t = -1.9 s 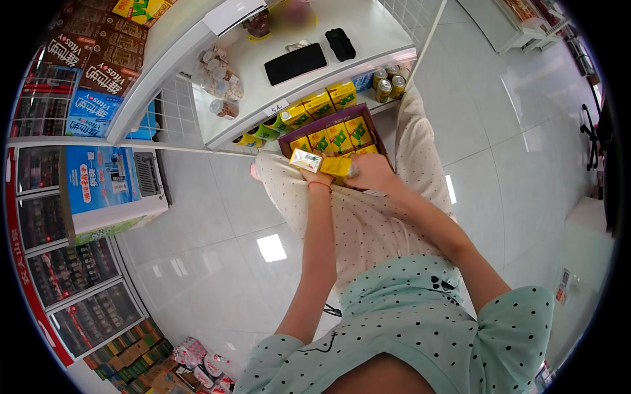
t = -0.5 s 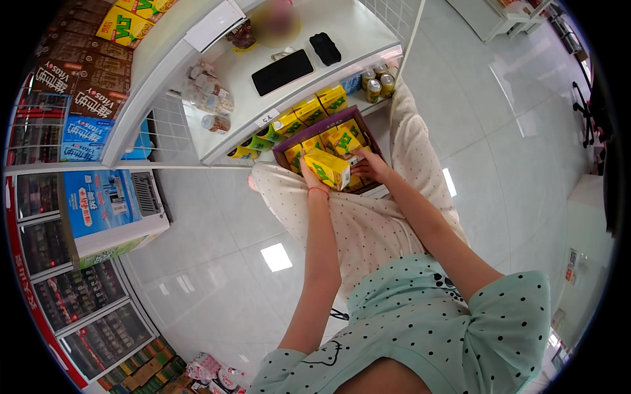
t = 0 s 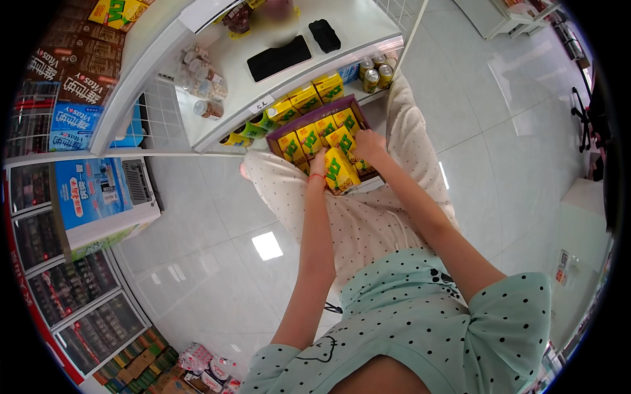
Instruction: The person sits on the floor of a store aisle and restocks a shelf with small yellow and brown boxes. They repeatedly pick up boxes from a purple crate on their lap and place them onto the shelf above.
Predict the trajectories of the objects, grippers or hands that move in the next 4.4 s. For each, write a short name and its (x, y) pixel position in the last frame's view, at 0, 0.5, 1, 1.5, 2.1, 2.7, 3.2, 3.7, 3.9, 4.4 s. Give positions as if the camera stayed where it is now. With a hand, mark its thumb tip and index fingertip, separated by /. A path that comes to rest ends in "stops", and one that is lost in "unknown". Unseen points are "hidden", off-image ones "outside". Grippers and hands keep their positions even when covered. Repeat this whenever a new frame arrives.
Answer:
yellow VLT drink carton: (340, 170) (346, 175) (346, 171) (347, 173) (348, 176) (340, 167) (334, 158) (322, 131) stops
yellow VLT drink carton: (344, 141) (345, 126) (347, 125) (342, 121) (345, 118) (348, 122) stops
left hand: (315, 144)/(329, 151) (337, 148)/(334, 160) (336, 149)/(335, 165) (336, 151)/(335, 163) (339, 152)/(335, 168) (320, 147)/(325, 162) (315, 145)/(315, 154) (297, 141)/(306, 136) (304, 138)/(316, 135) (311, 139)/(322, 140)
right hand: (347, 153)/(361, 139) (330, 146)/(345, 134) (333, 121)/(350, 100) (336, 124)/(349, 103) (337, 141)/(342, 114) (349, 155)/(354, 136) (337, 171)/(335, 141) (322, 147)/(331, 114) (323, 144)/(331, 111) (322, 139)/(336, 116)

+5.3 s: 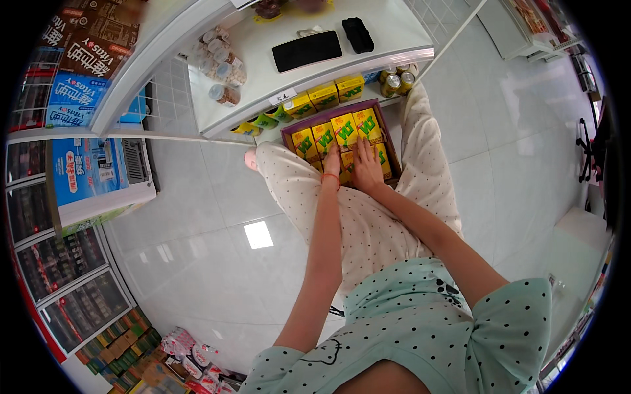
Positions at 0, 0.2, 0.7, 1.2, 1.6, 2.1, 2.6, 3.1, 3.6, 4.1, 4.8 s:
yellow VLT drink carton: outside outside outside outside outside outside outside outside outside outside (304, 140)
yellow VLT drink carton: hidden hidden hidden hidden hidden outside outside outside outside outside (344, 128)
left hand: (331, 141)/(338, 147) (333, 140)/(342, 147) (329, 214)/(338, 215) (364, 321)/(369, 333) (369, 324)/(358, 318) (334, 245)/(334, 244) (348, 169)/(318, 152) (344, 176)/(325, 162) (343, 174)/(325, 163) (332, 165)/(321, 159) (330, 165)/(314, 152)

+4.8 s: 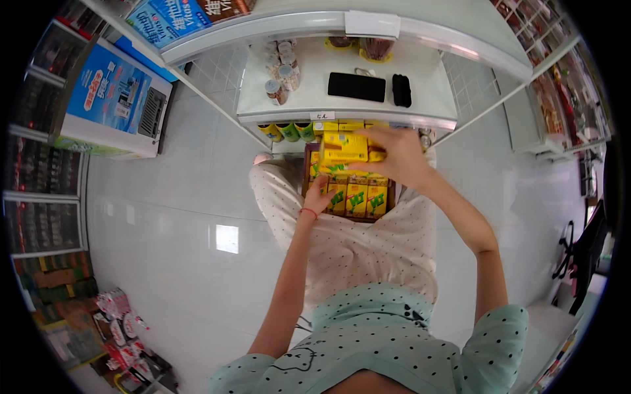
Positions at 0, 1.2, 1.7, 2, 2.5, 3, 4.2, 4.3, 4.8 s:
yellow VLT drink carton: (343, 152) (337, 197) stops
yellow VLT drink carton: (376, 154) (359, 197) (358, 196) (362, 192) (368, 182) (313, 184) (317, 197) (316, 197) hidden
left hand: (335, 191)/(324, 175) (323, 203)/(325, 186) (327, 198)/(331, 180) (325, 201)/(334, 183) (323, 194)/(324, 176) (304, 175)/(304, 166) (312, 198)/(314, 181) (312, 199)/(314, 181) (317, 201)/(315, 182)
right hand: (355, 167)/(359, 132) (359, 201)/(359, 184) (358, 199)/(359, 186) (358, 197)/(365, 181) (367, 190)/(379, 176) (314, 187)/(316, 169) (329, 201)/(326, 179) (329, 200)/(326, 179) (333, 208)/(333, 192)

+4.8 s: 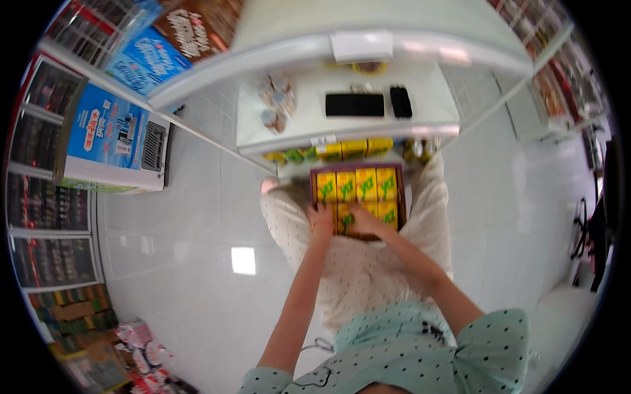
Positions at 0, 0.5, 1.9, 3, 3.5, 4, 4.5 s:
yellow VLT drink carton: hidden outside outside (282, 10) (354, 209) (355, 210) (350, 189)
yellow VLT drink carton: hidden outside outside outside (373, 200) (373, 210) (367, 215)
left hand: (329, 222)/(325, 203) (341, 221)/(330, 203) (338, 216)/(331, 202) (338, 219)/(327, 205) (338, 213)/(329, 190) (349, 217)/(344, 201) (339, 194)/(332, 182)
right hand: (346, 228)/(344, 211) outside outside (346, 33)/outside (358, 214)/(365, 191) (358, 220)/(363, 197) (365, 217)/(367, 199)

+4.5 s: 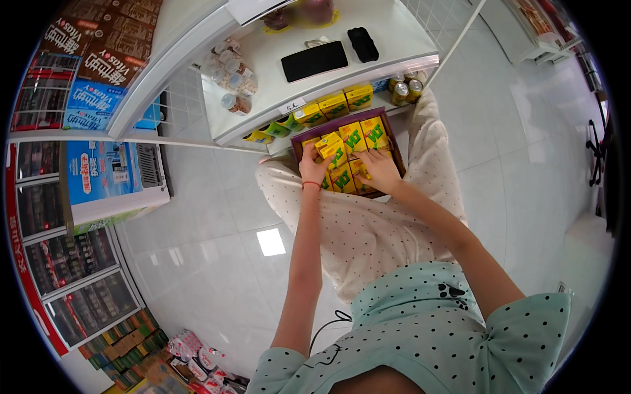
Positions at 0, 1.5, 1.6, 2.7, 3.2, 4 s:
yellow VLT drink carton: (363, 171) (364, 171) (365, 170) (330, 153) (313, 154) (311, 151)
left hand: (329, 156)/(318, 146) (331, 153)/(322, 145) (331, 154)/(323, 145) (307, 167)/(307, 155) (302, 169)/(301, 155) (329, 163)/(316, 143)
right hand: (360, 175)/(356, 155) (364, 173)/(357, 158) (364, 173)/(357, 158) (337, 160)/(338, 140) (318, 152)/(318, 144) (335, 189)/(330, 173)

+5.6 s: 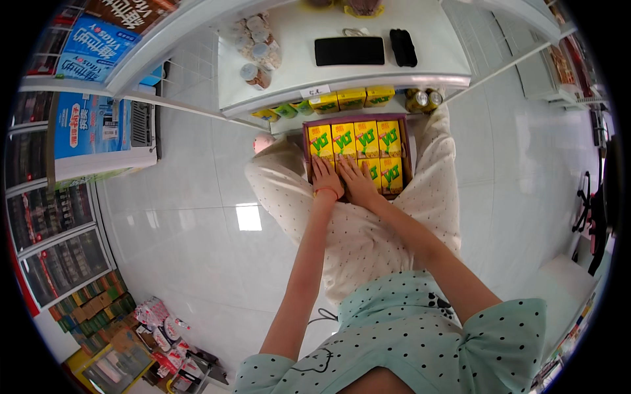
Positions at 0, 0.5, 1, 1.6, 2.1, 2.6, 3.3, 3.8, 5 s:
yellow VLT drink carton: hidden outside outside outside outside hidden (368, 164) (366, 167) (361, 175)
yellow VLT drink carton: hidden hidden hidden outside outside hidden (390, 162) (388, 168) (389, 175)
left hand: (336, 182)/(320, 159) (350, 185)/(328, 160) (353, 182)/(330, 157) (356, 186)/(333, 159) (357, 185)/(334, 157) (356, 187)/(333, 157) (349, 183)/(327, 155) (364, 182)/(357, 156) (360, 188)/(350, 182)
right hand: (345, 192)/(339, 164) (360, 186)/(337, 170) unknown

